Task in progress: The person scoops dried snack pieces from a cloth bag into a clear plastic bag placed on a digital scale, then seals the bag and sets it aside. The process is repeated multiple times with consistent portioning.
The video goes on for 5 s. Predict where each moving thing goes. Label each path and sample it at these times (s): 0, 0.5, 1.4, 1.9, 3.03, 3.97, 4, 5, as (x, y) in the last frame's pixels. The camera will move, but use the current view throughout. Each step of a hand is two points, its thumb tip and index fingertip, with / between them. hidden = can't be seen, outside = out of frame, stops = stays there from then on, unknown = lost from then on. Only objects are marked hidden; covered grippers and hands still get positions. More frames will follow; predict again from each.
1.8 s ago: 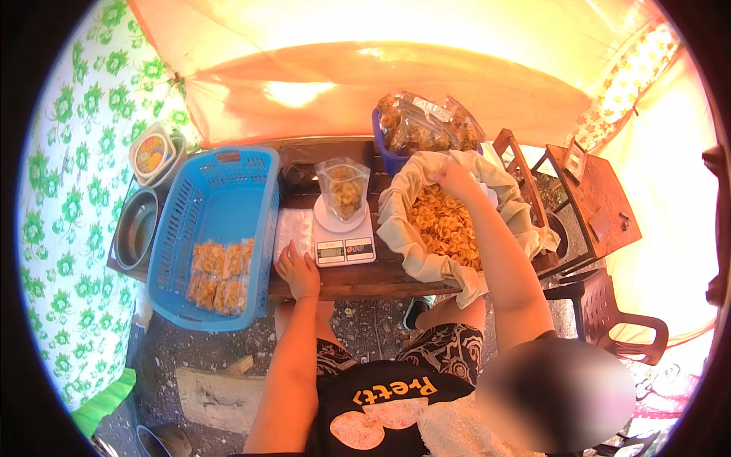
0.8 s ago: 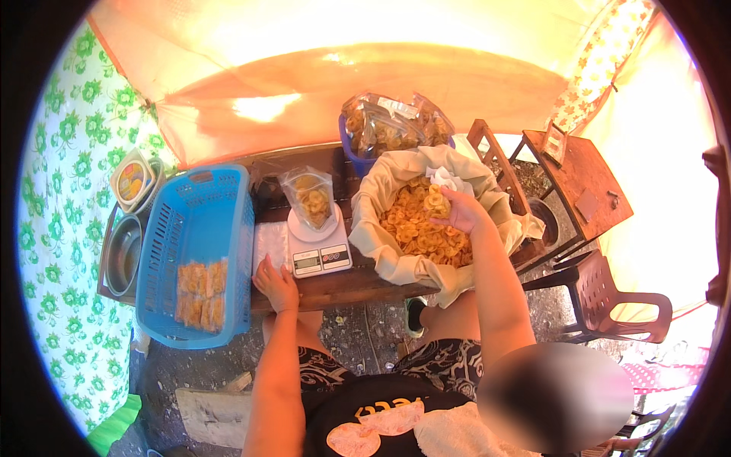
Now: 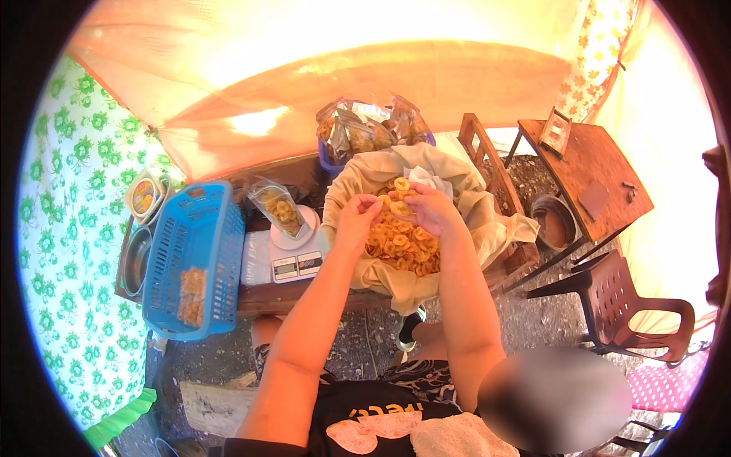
left hand: (380, 202)/(377, 199) (388, 209)/(381, 203) (274, 180)/(274, 170) (389, 200)/(388, 196) (377, 199)/(381, 189) (379, 208)/(377, 183) (378, 206)/(375, 182) (254, 177)/(258, 169)
right hand: (405, 197)/(397, 184) (405, 198)/(397, 184) (409, 191)/(403, 189) (398, 201)/(393, 197) (391, 205)/(387, 191) (394, 208)/(388, 196) (395, 208)/(389, 196) (409, 240)/(406, 228)

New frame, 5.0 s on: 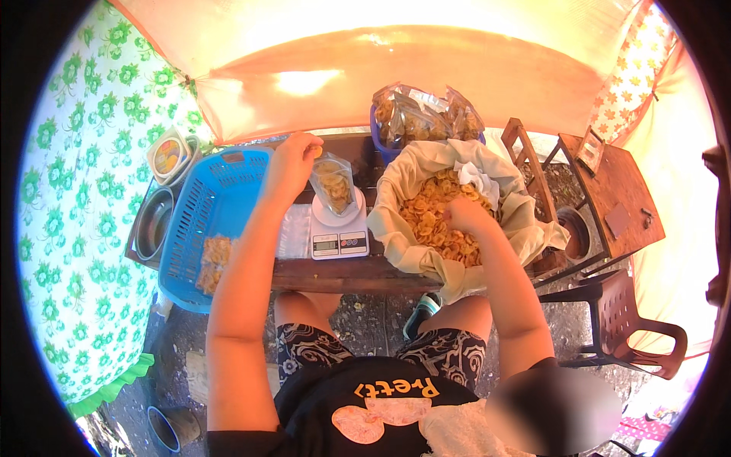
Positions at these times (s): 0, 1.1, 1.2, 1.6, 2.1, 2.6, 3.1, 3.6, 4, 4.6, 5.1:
yellow banana chip: hidden hidden hidden (423, 190) (336, 156) hidden hidden hidden hidden hidden hidden
yellow banana chip: hidden hidden hidden hidden hidden (427, 207) (408, 195) (388, 191) (384, 185) (319, 154) hidden
yellow banana chip: hidden hidden hidden hidden hidden hidden hidden hidden (421, 214) (341, 147) hidden
left hand: (312, 149)/(317, 141) (324, 160)/(327, 153) (323, 159)/(327, 153) (297, 154)/(299, 149) (296, 162)/(297, 154) (320, 193)/(323, 183) (403, 198)/(404, 190) (386, 195)/(389, 192) (381, 189)/(384, 184) (313, 151)/(317, 145) (296, 162)/(298, 152)
right hand: (450, 231)/(447, 219) (434, 231)/(435, 233) (435, 232)/(436, 231) (419, 200)/(424, 196) (340, 156)/(344, 148) (432, 214)/(431, 209) (415, 196)/(415, 200) (433, 201)/(437, 200) (423, 215)/(425, 211) (347, 147)/(350, 144) (425, 170)/(423, 166)

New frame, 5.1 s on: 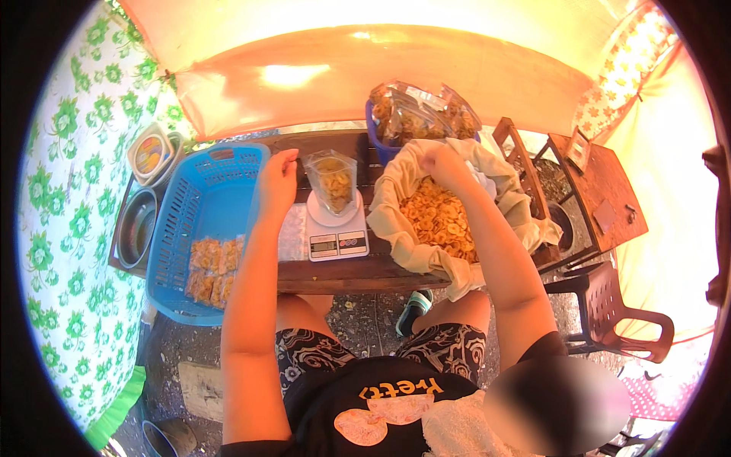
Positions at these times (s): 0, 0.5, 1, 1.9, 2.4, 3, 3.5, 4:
small clump of banana chips: hidden (431, 199) (443, 194) (355, 159) hidden hidden hidden hidden
yellow banana chip: hidden hidden hidden hidden (421, 218) (380, 149) hidden hidden
left hand: (293, 160)/(295, 149) (381, 184)/(386, 174) (413, 194)/(417, 188) (354, 163)/(346, 147) (406, 195)/(404, 179) (343, 168)/(339, 153) (297, 178)/(294, 163) (337, 183)/(339, 169)
right hand: (424, 168)/(421, 165) (429, 205)/(432, 200) (448, 194)/(447, 192) (365, 157)/(360, 146) (425, 221)/(425, 215) (388, 146)/(386, 142) (400, 164)/(405, 161) (428, 225)/(425, 211)

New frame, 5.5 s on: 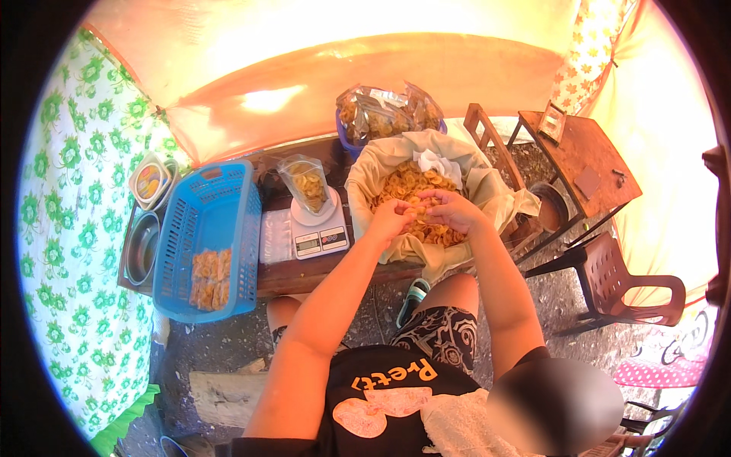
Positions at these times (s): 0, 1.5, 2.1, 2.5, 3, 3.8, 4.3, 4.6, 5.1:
small clump of banana chips: hidden hidden hidden (438, 215) (421, 221) (414, 230) (415, 229) (410, 223) (449, 236)
left hand: (414, 214)/(412, 209) (394, 234)/(392, 228) (393, 234)/(393, 227) (383, 232)/(386, 222) (409, 216)/(411, 212) (412, 234)/(414, 223) (412, 239)/(414, 223) (401, 228)/(402, 221) (401, 227)/(405, 220)
right hand: (429, 210)/(420, 197) (426, 249)/(425, 239) (418, 226)/(413, 219) (442, 219)/(429, 214) (423, 213)/(420, 206) (416, 229)/(415, 216) (414, 233)/(412, 224) (421, 229)/(414, 216) (447, 240)/(450, 234)

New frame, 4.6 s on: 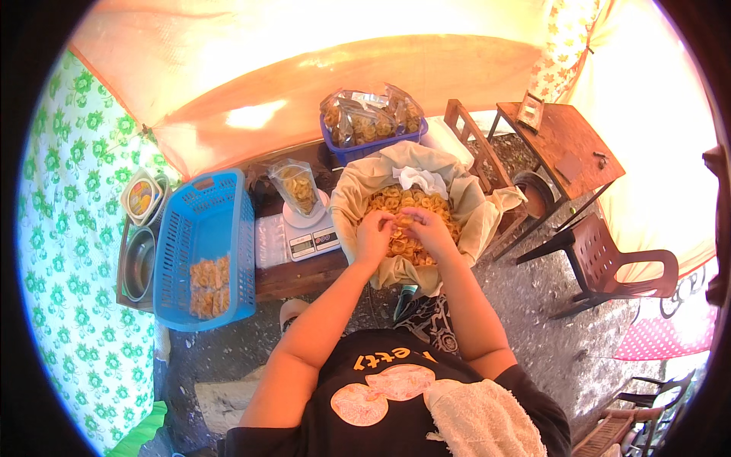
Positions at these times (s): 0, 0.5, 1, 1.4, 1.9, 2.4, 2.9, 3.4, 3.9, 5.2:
small clump of banana chips: (399, 219) (437, 229) (378, 177) (291, 156) (285, 177) (279, 197) (274, 192) (267, 185) hidden hidden
yellow banana chip: hidden hidden hidden hidden (375, 203) (382, 197) (355, 172) hidden hidden hidden
left hand: (391, 223)/(392, 217) (391, 222)/(394, 216) (393, 224)/(395, 210) (379, 208)/(377, 200) (375, 209)/(358, 192) (275, 208)/(274, 201) (287, 204)/(287, 195) (266, 189)/(264, 184) (313, 172)/(317, 161) (398, 212)/(401, 204)
right hand: (410, 222)/(402, 210) (436, 232)/(438, 225) (378, 176)/(379, 173) (296, 152)/(295, 148) (377, 199)/(379, 194) (388, 191)/(385, 189) (358, 170)/(356, 166) (325, 155)/(321, 153) (406, 193)/(413, 190) (432, 224)/(425, 214)

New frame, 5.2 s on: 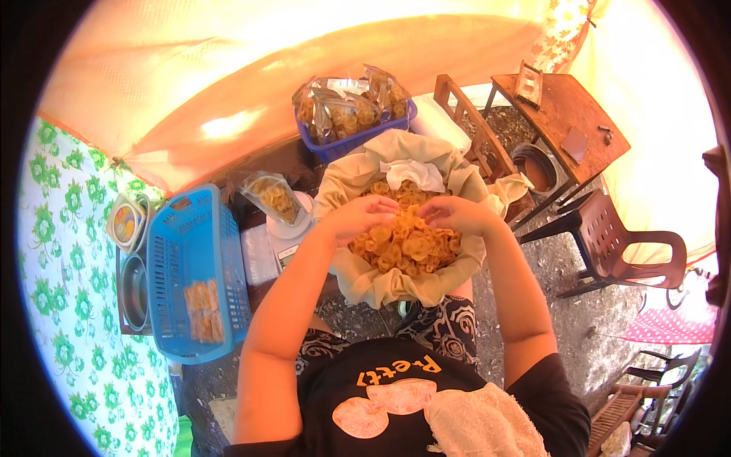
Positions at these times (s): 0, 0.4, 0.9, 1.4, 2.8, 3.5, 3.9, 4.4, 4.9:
small bunch of banana chips: (411, 214) (411, 210) (413, 204) (410, 209) (388, 212) (264, 177) hidden hidden hidden
left hand: (391, 217)/(394, 205) (375, 218)/(378, 208) (389, 210)/(394, 198) (391, 219)/(399, 209) (381, 215)/(384, 210) (344, 221)/(345, 215) (318, 208)/(321, 206) (371, 211)/(382, 199) (378, 194)/(380, 202)
right hand: (430, 227)/(421, 214) (419, 212)/(416, 206) (419, 202)/(413, 199) (420, 214)/(415, 207) (397, 211)/(394, 209) (269, 169)/(267, 165) (340, 151)/(339, 151) (420, 205)/(409, 191) (406, 209)/(406, 204)

